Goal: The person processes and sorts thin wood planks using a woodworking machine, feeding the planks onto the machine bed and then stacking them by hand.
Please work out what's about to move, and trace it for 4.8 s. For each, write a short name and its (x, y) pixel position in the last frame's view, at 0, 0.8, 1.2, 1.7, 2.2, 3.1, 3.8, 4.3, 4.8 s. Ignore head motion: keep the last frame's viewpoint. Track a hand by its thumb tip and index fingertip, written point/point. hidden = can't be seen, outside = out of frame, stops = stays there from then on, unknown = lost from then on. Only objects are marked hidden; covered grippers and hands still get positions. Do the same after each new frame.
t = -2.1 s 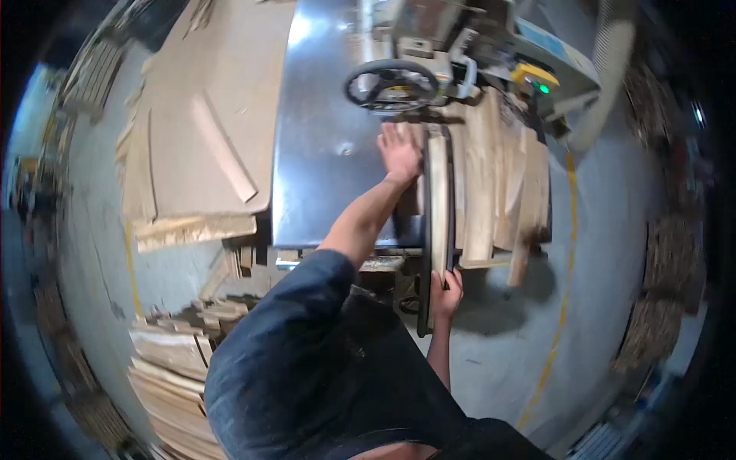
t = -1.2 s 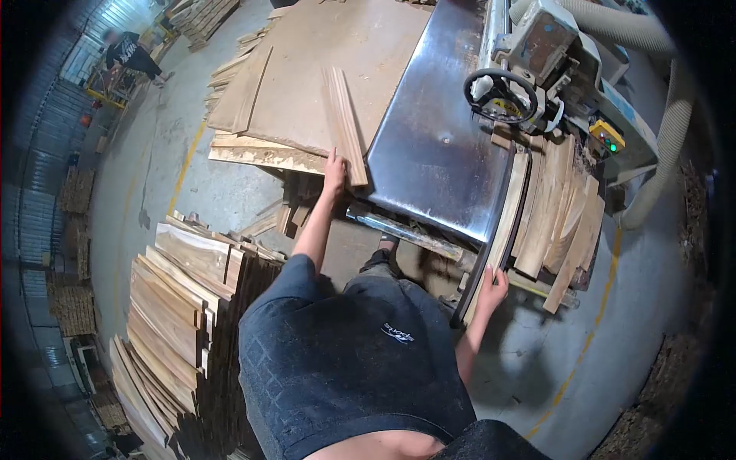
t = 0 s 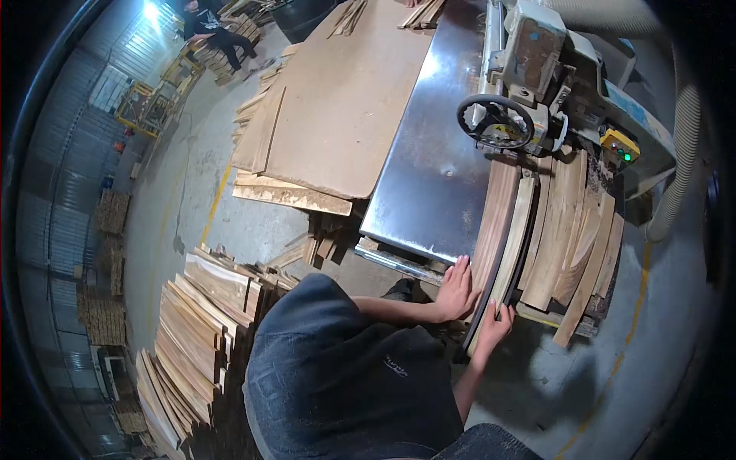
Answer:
pinkish wood plank: (495, 224) (539, 166) (468, 153) hidden hidden hidden hidden hidden hidden
light brown wood plank: (265, 129) (265, 129) (265, 129) (265, 129) (301, 154) (497, 217) (501, 184) (500, 170) hidden
narrow pale wood strip: (514, 242) (514, 242) (514, 242) (514, 242) (514, 242) (514, 242) (515, 240) (487, 258) (496, 221)
left hand: (478, 288)/(467, 263) (503, 200)/(494, 183) (493, 171)/(492, 173) (287, 133)/(284, 137) (293, 175)/(311, 173) (491, 255)/(487, 234) (506, 179)/(500, 162) (479, 159)/(487, 154) (473, 189)/(475, 186)
right hand: (493, 303)/(499, 306) (495, 301)/(498, 305) (494, 301)/(498, 301) (495, 301)/(496, 307) (497, 299)/(498, 309) (495, 302)/(501, 305) (492, 299)/(497, 305) (469, 325)/(468, 328) (493, 281)/(496, 281)

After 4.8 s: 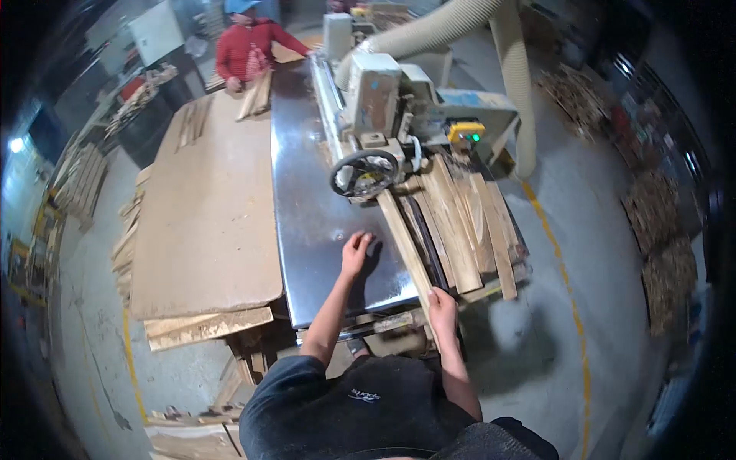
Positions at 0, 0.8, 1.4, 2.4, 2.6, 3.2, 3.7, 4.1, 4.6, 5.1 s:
narrow pale wood strip: (406, 248) (436, 300) hidden (409, 324) (409, 324) hidden hidden hidden hidden hidden
left hand: (368, 237)/(367, 233) (360, 453)/(363, 452) outside outside outside outside outside outside outside unknown
right hand: (432, 292)/(433, 291) (427, 298)/(430, 282) (332, 312)/(334, 296) (273, 440)/(270, 429) (292, 441)/(288, 429) (248, 440)/(248, 430) outside unknown

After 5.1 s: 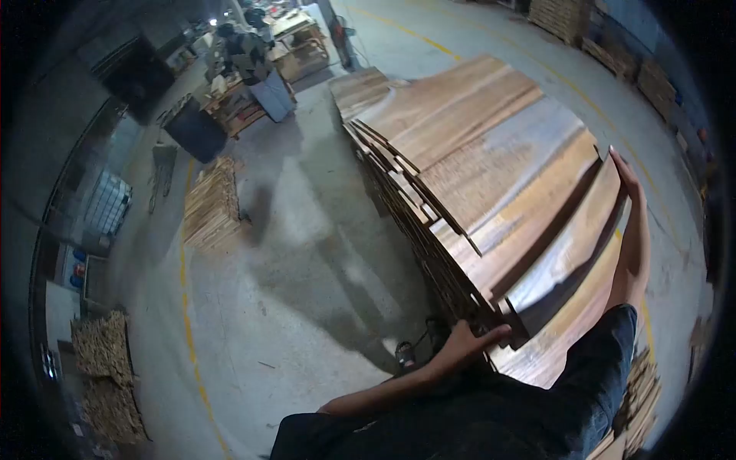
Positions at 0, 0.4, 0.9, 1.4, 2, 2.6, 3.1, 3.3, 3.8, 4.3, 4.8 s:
bundle of wide grey-streaked planks: (546, 230) (545, 230) (550, 246) (533, 259) (526, 260) (527, 261) (526, 268) (536, 266) (524, 292) stops
left hand: (508, 329)/(492, 330) (518, 374)/(492, 320) (528, 339)/(493, 313) (460, 303)/(462, 286) (452, 310)/(458, 299) (454, 299)/(453, 277) (472, 302)/(449, 268) (445, 297)/(431, 274) (412, 315)/(398, 292) (442, 297)/(429, 266) (444, 277)/(439, 264)
right hand: (612, 149)/(616, 151) (605, 146)/(610, 154) (614, 165)/(616, 167) (635, 209)/(630, 207) (632, 214)/(624, 223) (632, 241)/(629, 238) (633, 233)/(625, 227) (629, 244)/(618, 249) (633, 272)/(614, 278) (625, 265)/(610, 271) (627, 279)/(612, 280)

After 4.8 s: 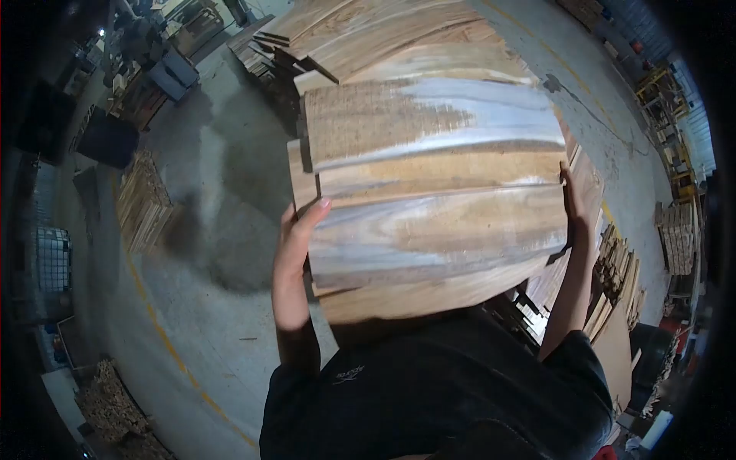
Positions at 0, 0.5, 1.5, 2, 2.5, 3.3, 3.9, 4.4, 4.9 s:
bundle of wide grey-streaked planks: (435, 195) (459, 175) (457, 167) (451, 153) (433, 148) (408, 201) (558, 246) (591, 267) (566, 243)
left hand: (325, 201)/(325, 188) (314, 213)/(326, 210) (312, 188)/(318, 187) (311, 182)/(315, 191) (315, 169)/(323, 178) (325, 164)/(330, 170) (485, 205)/(482, 211) (505, 204)/(496, 181) (248, 162)/(237, 137)
right hand: (563, 168)/(547, 171) (572, 179)/(558, 180) (577, 202)/(563, 202) (582, 203)/(572, 222) (574, 199)/(561, 215) (563, 269)/(553, 287) (625, 314)/(609, 324) (596, 256)/(601, 254) (532, 237)/(539, 239)

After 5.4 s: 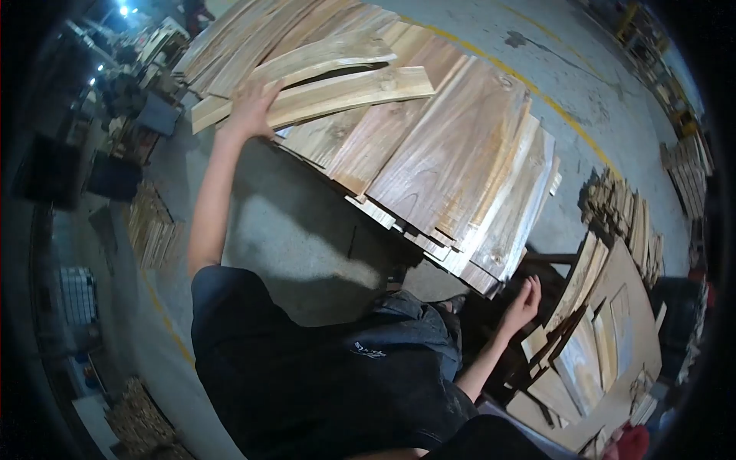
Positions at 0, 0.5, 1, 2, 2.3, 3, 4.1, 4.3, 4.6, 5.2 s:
pair of pale yellowish planks: (316, 83) (337, 59) (318, 53) (359, 102) (379, 92) (473, 132) (459, 181) (469, 181) (464, 177) (477, 191)
bundle of mixed brown planks: (454, 152) (454, 152) (454, 152) (467, 142) (466, 136) (475, 149) (458, 182) (457, 175) (448, 177) (458, 190)
left hand: (267, 133)/(284, 78) (291, 89)/(275, 61) (300, 64)/(262, 43) (354, 94)/(301, 99) (353, 131)/(311, 105) (466, 182)/(438, 125) (422, 219)/(426, 174) (388, 199)/(377, 181) (373, 195)/(376, 203) (395, 225)/(396, 224)
right hand: (528, 284)/(530, 278) (512, 314)/(514, 309) (524, 317)/(524, 312) (467, 215)/(497, 219) (468, 216)/(479, 217) (469, 213)/(484, 219) (459, 258)/(472, 253) (462, 265)/(473, 260) (476, 253)/(473, 247) (494, 254)/(482, 246)

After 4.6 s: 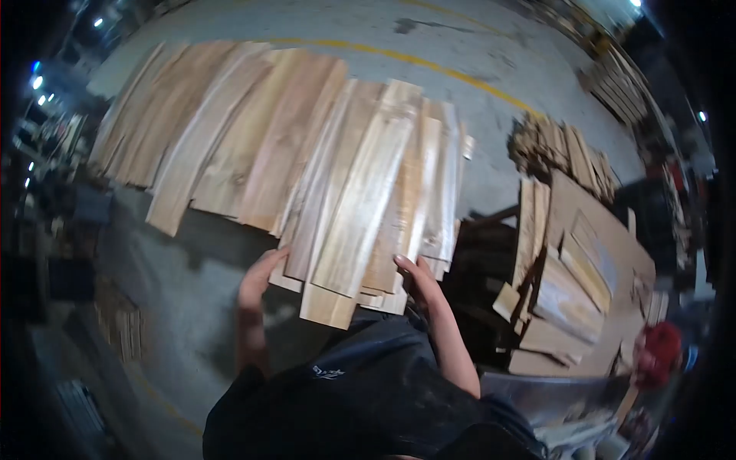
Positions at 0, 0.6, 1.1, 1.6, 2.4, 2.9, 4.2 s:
pair of pale yellowish planks: (366, 195) (376, 205) (390, 225) (392, 222) (395, 221) (394, 225) (388, 222)
bundle of mixed brown planks: (354, 201) (362, 212) (370, 230) (371, 229) (376, 225) (376, 230) (361, 219)
left hand: (287, 243)/(295, 250) (313, 263)/(321, 262) (308, 234)/(331, 241) (307, 224)/(321, 235) (357, 126)/(363, 131) (355, 133)/(360, 138) (351, 90)/(371, 105)
right hand: (399, 257)/(399, 254) (416, 251)/(407, 249) (428, 256)/(413, 257) (428, 257)/(416, 257) (425, 258)/(410, 257) (426, 261)/(408, 261) (421, 267)/(397, 265)

